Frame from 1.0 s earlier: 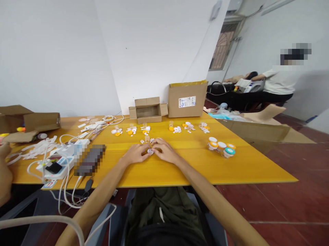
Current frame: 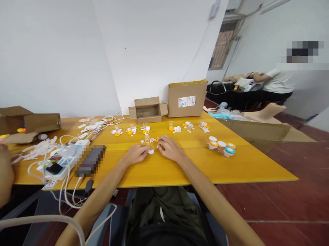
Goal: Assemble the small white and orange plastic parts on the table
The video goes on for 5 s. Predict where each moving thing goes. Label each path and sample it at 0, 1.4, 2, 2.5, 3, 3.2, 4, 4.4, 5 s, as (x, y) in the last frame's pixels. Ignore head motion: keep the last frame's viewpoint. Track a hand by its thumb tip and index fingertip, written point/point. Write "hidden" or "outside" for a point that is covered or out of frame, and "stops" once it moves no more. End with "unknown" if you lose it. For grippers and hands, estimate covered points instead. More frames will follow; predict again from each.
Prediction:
right hand: (157, 146)/(155, 147) (157, 146)/(155, 149) (156, 146)/(155, 150) (156, 146)/(155, 149) (151, 148)/(151, 151) stops

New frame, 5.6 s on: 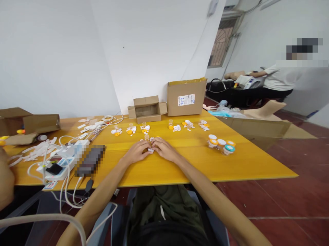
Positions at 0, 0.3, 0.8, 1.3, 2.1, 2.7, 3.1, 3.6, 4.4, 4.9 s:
left hand: (152, 152)/(152, 151) (152, 152)/(152, 151) (152, 152)/(152, 152) (153, 152)/(152, 151) (153, 152)/(152, 151) (152, 152)/(151, 150) (149, 151)/(150, 147) (144, 144)/(149, 144) stops

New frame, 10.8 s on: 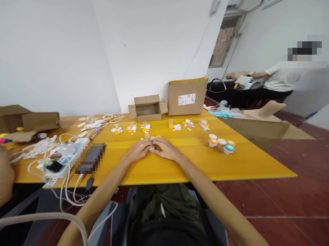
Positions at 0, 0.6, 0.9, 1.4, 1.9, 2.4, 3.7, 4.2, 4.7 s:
left hand: (151, 146)/(153, 150) (151, 145)/(152, 149) (151, 146)/(152, 150) (152, 146)/(153, 150) (152, 147)/(152, 151) (151, 148)/(152, 151) (142, 140)/(143, 137) (142, 141)/(143, 140) (152, 152)/(151, 146)
right hand: (150, 151)/(150, 148) (150, 151)/(151, 148) (150, 151)/(151, 148) (150, 151)/(151, 148) (150, 151)/(151, 149) (150, 151)/(150, 148) (153, 146)/(151, 144) (159, 141)/(155, 139) (158, 141)/(158, 143)

